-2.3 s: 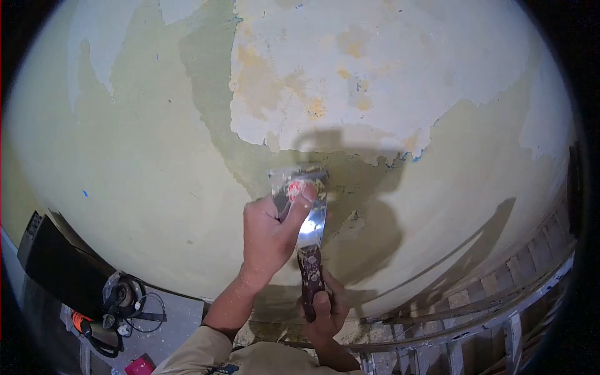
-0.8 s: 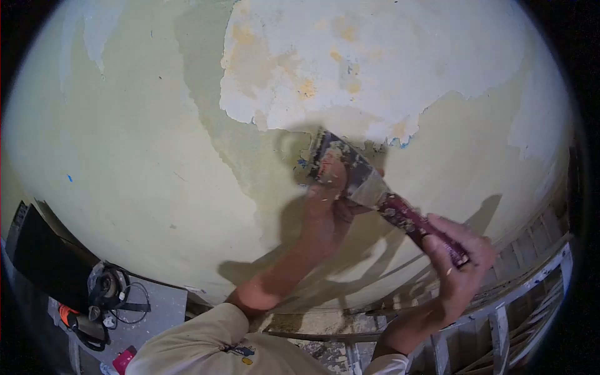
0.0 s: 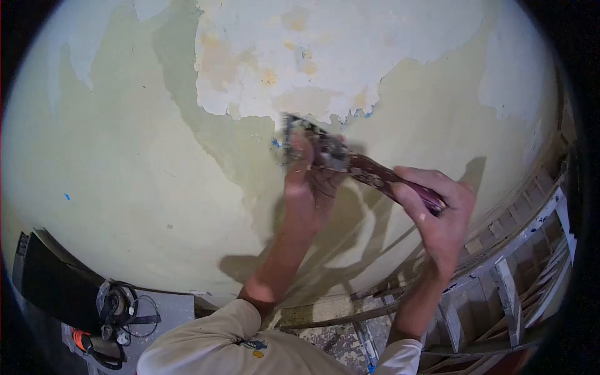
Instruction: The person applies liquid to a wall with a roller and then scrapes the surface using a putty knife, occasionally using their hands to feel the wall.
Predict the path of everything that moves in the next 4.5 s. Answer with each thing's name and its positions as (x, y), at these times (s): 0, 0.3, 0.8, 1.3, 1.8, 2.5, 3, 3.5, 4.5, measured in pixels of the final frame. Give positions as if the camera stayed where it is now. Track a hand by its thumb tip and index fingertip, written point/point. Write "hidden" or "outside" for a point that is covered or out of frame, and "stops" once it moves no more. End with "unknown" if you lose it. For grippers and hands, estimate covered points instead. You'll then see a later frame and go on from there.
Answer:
putty knife with maroon handle: (349, 163) (318, 162) (331, 205) (234, 204) (230, 156) (235, 134) (244, 112) (256, 94) (280, 61)
left hand: (294, 145)/(309, 133) (272, 147)/(291, 135) (310, 178)/(318, 171) (199, 244)/(171, 205) (73, 189)/(114, 228) (63, 143)/(93, 208) (53, 79)/(70, 174) outside/(73, 122) unknown
right hand: (391, 190)/(397, 172) (380, 186)/(384, 170) (350, 250)/(355, 226) (261, 188)/(248, 187) (259, 146)/(237, 147) (268, 133)/(239, 134) (263, 116)/(232, 122) (274, 109)/(237, 109) (247, 75)/(270, 81)

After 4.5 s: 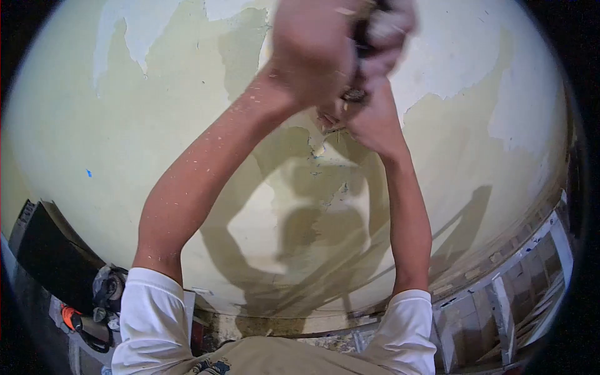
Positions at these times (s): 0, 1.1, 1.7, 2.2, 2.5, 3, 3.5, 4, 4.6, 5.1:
putty knife with maroon handle: (352, 92) (381, 111) (369, 121) (363, 139) (319, 287) (302, 285) (341, 274) (320, 261) (314, 254) (317, 247)
left hand: outside/(372, 14) (224, 236)/(201, 221) (225, 230)/(205, 216) (224, 233)/(204, 219) (277, 265)/(294, 256) (303, 235)/(316, 239) (277, 264)/(287, 252) (291, 265)/(298, 260) (307, 220)/(312, 226) (308, 211)/(312, 223)
right hand: (312, 94)/(326, 101) (385, 75)/(383, 108) (378, 78)/(381, 114) (379, 112)/(372, 149) (320, 291)/(318, 282) (315, 306)/(311, 291) (332, 291)/(341, 281) (319, 284)/(330, 266) (318, 278)/(320, 262) (318, 275)/(320, 258)

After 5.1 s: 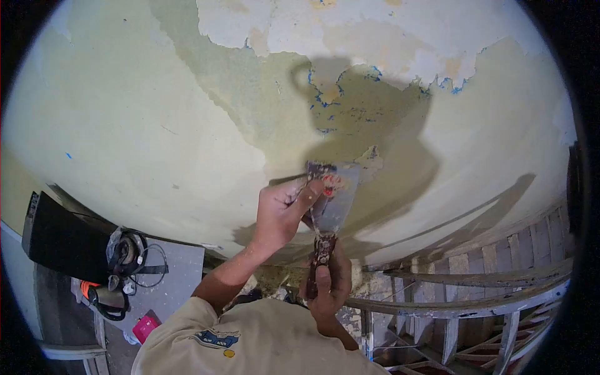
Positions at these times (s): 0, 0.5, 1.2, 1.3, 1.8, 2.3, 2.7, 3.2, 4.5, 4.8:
putty knife with maroon handle: (326, 233) (337, 218) (335, 222) (335, 220) stops
left hand: (316, 186)/(321, 200) (325, 164)/(331, 176) (332, 148)/(352, 155) (331, 149)/(350, 154) (332, 149)/(348, 156) (339, 149)/(348, 151) (335, 151)/(345, 156) (339, 148)/(351, 152) (336, 149)/(345, 153) (337, 143)/(353, 153)
right hand: (324, 270)/(331, 243) (338, 258)/(344, 226) (334, 267)/(345, 230) (333, 266)/(344, 228) (332, 266)/(343, 228) (331, 264)/(345, 225) (329, 265)/(343, 225) (329, 269)/(342, 228) (329, 265)/(342, 225) (330, 260)/(334, 226)

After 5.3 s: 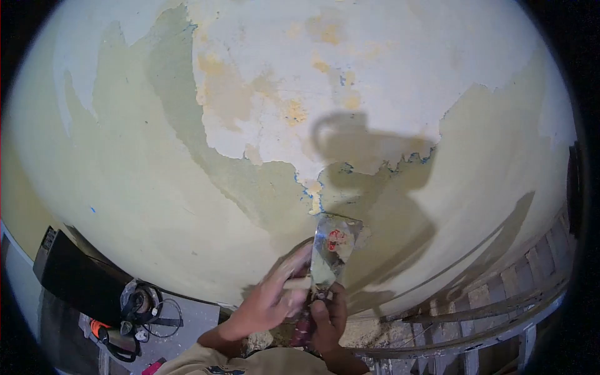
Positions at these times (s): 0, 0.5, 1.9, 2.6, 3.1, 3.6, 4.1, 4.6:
putty knife with maroon handle: (320, 289) (274, 267) (270, 292) (239, 327) (242, 336) (257, 340) (270, 334) (233, 255)
left hand: (306, 285)/(310, 260) (248, 326)/(223, 290) (265, 317)/(279, 303) (233, 333)/(251, 340) (239, 345)/(250, 348) (247, 348)/(247, 357) (256, 342)/(265, 349) (176, 311)/(198, 261)
right hand: (316, 302)/(323, 279) (300, 239)/(295, 236) (278, 267)/(275, 258) (275, 298)/(274, 293) (270, 310)/(270, 304) (354, 303)/(344, 299) (328, 311)/(328, 307) (307, 226)/(286, 213)

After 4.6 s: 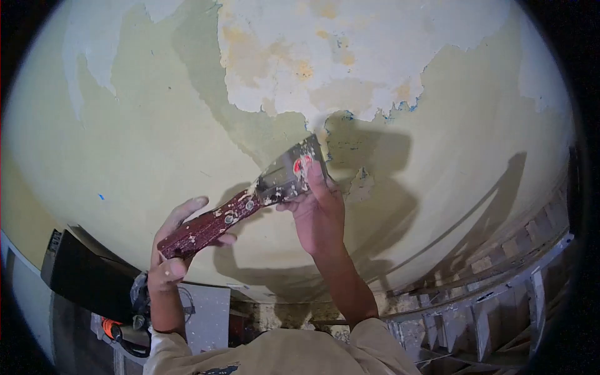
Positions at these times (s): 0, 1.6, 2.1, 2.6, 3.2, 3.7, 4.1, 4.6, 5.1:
putty knife with maroon handle: (255, 197) (263, 172) (272, 182) (266, 168) (227, 128) (283, 89) (283, 73) (363, 44) (431, 85)
left hand: (202, 255)/(221, 208) (133, 220)/(161, 258) (144, 238)/(176, 282) (124, 209)/(165, 252) (79, 108)/(124, 178) outside/(97, 73) outside/(137, 69) unknown
right hand: (319, 167)/(299, 160) (337, 150)/(307, 143) (325, 158)/(307, 154) (325, 143)/(304, 141) (259, 157)/(265, 110) (225, 117)/(264, 114) (242, 112)/(270, 112) (306, 59)/(306, 54) (449, 43)/(449, 85)

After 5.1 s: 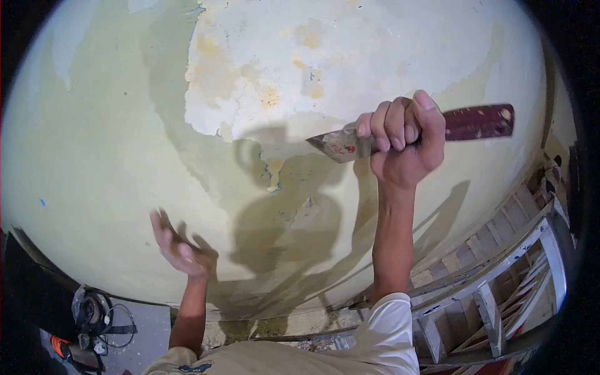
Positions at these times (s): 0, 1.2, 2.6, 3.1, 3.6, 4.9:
putty knife with maroon handle: (398, 132) (394, 146) (324, 131) (293, 148) (266, 97) (234, 122)
left hand: (184, 246)/(164, 225) (196, 250)/(188, 238) (201, 252)/(196, 242) (204, 254)/(196, 243) (268, 146)/(256, 133) (262, 161)/(260, 150)
right hand: (426, 96)/(415, 134) (454, 128)/(427, 157) (363, 94)/(364, 135) (270, 116)/(291, 140) (193, 47)/(220, 63) (199, 124)/(270, 145)

